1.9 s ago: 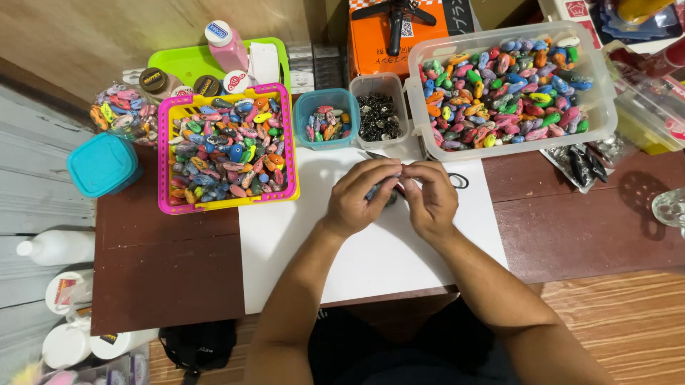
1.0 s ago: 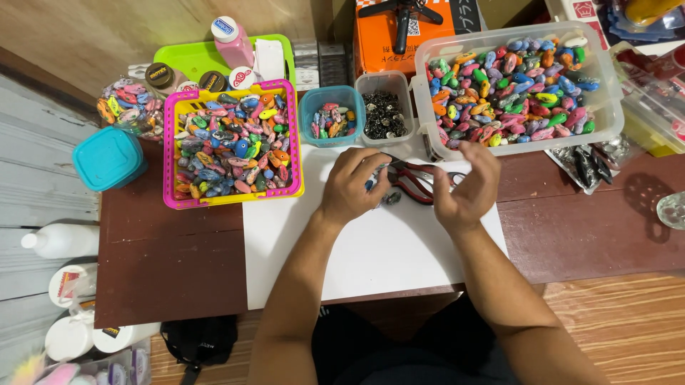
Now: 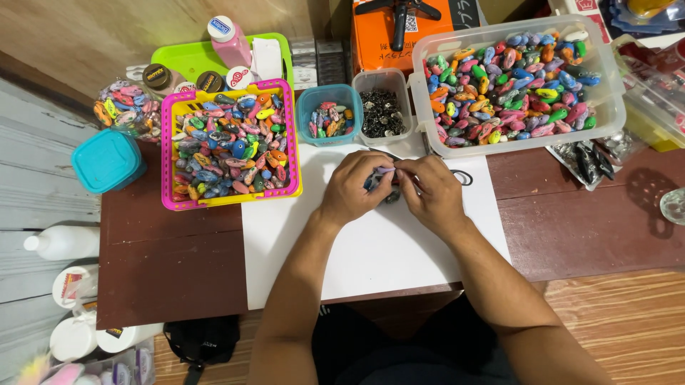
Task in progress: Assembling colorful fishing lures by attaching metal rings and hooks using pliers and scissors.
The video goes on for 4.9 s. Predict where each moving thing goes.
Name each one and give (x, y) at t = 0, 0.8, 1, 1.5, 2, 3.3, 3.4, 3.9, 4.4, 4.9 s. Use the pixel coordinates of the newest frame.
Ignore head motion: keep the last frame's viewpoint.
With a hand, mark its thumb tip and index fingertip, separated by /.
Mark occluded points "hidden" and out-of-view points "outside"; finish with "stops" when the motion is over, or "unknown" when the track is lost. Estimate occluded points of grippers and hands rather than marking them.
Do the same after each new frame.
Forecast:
string of colorful shell-shaped beads: (380, 182) (379, 182) (376, 184) (374, 184) (372, 185) (371, 190) stops
left hand: (392, 170)/(391, 165) (393, 171)/(394, 165) (392, 172)/(392, 167) (390, 177)/(392, 173) (391, 183)/(392, 179) (392, 194)/(391, 191) (389, 192)/(388, 189) stops
right hand: (400, 170)/(396, 166) (403, 168)/(401, 167) (401, 169)/(402, 168) (399, 178)/(400, 178) (403, 178)/(401, 182) (409, 190)/(402, 196) stops

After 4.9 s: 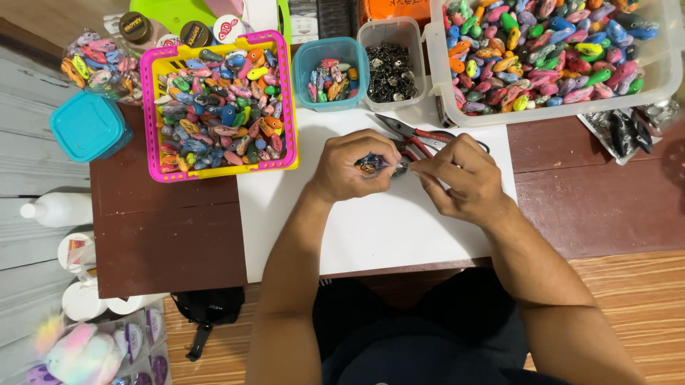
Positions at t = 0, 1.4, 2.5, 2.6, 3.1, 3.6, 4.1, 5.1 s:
string of colorful shell-shaped beads: (375, 165) (388, 157) (393, 167) (394, 167) (387, 168) (391, 168) stops
left hand: (398, 165)/(394, 164) (414, 170)/(393, 97) (401, 140)/(404, 141) (405, 144)/(407, 145) (398, 138)/(399, 139) (402, 139)/(402, 139) (400, 135)/(398, 134) (407, 143)/(406, 142)
right hand: (421, 165)/(417, 169) (406, 140)/(402, 132) (416, 141)/(412, 132) (415, 141)/(409, 132) (415, 144)/(407, 140) (417, 142)/(408, 138) (420, 139)/(418, 128) (417, 146)/(413, 142)

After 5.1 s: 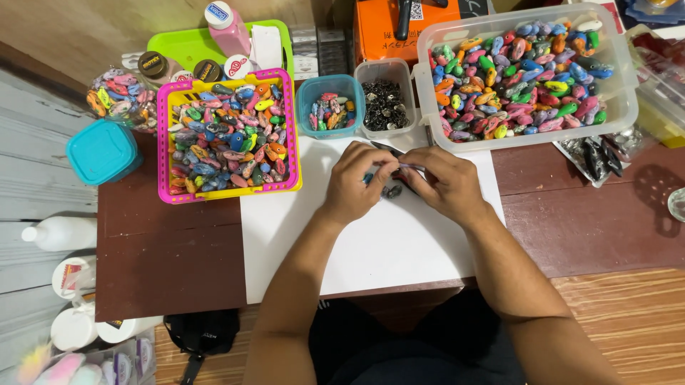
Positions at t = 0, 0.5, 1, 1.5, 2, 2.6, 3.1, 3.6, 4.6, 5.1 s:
right hand: (405, 167)/(401, 163) (406, 166)/(402, 154) (412, 161)/(416, 144) (415, 161)/(419, 154) (423, 156)/(421, 153) (418, 154)/(415, 148) (404, 165)/(404, 162) (405, 166)/(408, 164) (410, 162)/(407, 158) (408, 162)/(405, 160)

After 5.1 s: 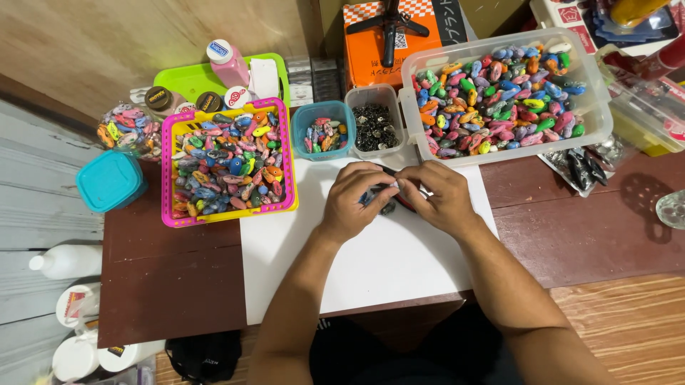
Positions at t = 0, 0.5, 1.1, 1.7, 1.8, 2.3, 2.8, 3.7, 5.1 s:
left hand: (396, 187)/(393, 178) (393, 185)/(388, 174) (391, 183)/(386, 174) (388, 181)/(383, 178) (389, 182)/(381, 187) (391, 184)/(376, 200) (393, 185)/(389, 167) (399, 196)/(384, 173) (369, 168)/(373, 158)
right hand: (399, 178)/(396, 177) (402, 177)/(396, 175) (411, 169)/(408, 163) (413, 164)/(409, 160) (414, 164)/(408, 159) (415, 160)/(411, 157) (410, 166)/(406, 160) (396, 179)/(390, 175) (399, 170)/(389, 162)

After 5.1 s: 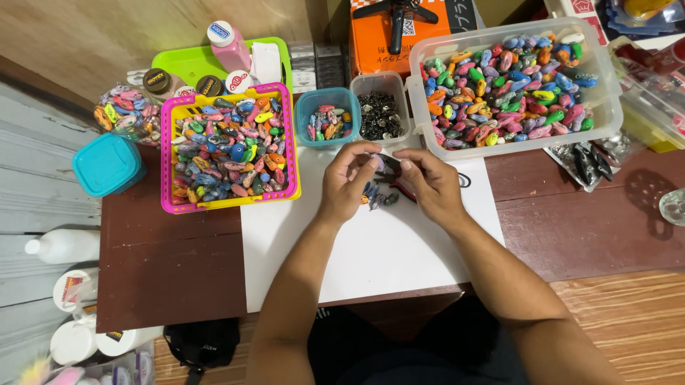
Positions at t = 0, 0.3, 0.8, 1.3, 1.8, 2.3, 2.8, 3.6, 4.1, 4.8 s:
left hand: (374, 159)/(378, 148) (383, 164)/(388, 151) (387, 170)/(390, 148) (387, 170)/(396, 162) (384, 168)/(387, 165) (383, 167)/(384, 169) (385, 173)/(392, 160) (387, 174)/(393, 161) (388, 174)/(392, 159) (386, 172)/(397, 155)
right hand: (404, 161)/(393, 153) (398, 169)/(398, 165) (395, 171)/(396, 170) (397, 182)/(400, 172) (396, 185)/(399, 171) (390, 183)/(391, 174) (399, 178)/(400, 165) (397, 180)/(400, 167) (393, 182)/(399, 168) (391, 184)/(401, 171)

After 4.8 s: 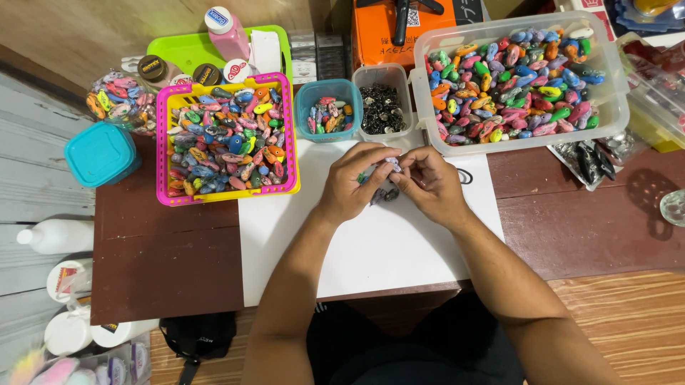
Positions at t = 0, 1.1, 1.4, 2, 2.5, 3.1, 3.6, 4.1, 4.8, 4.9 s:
left hand: (387, 164)/(399, 147) (390, 160)/(394, 151) (389, 159)/(393, 150) (389, 160)/(395, 150) (384, 157)/(390, 145) (387, 163)/(375, 129) stops
right hand: (392, 177)/(401, 164) (389, 177)/(399, 160) (390, 176)/(399, 162) (390, 176)/(399, 162) (387, 176)/(395, 158) (405, 159)/(397, 151) (402, 160)/(395, 153) (392, 178)/(390, 172) (378, 213)/(376, 206) (378, 214)/(376, 207)

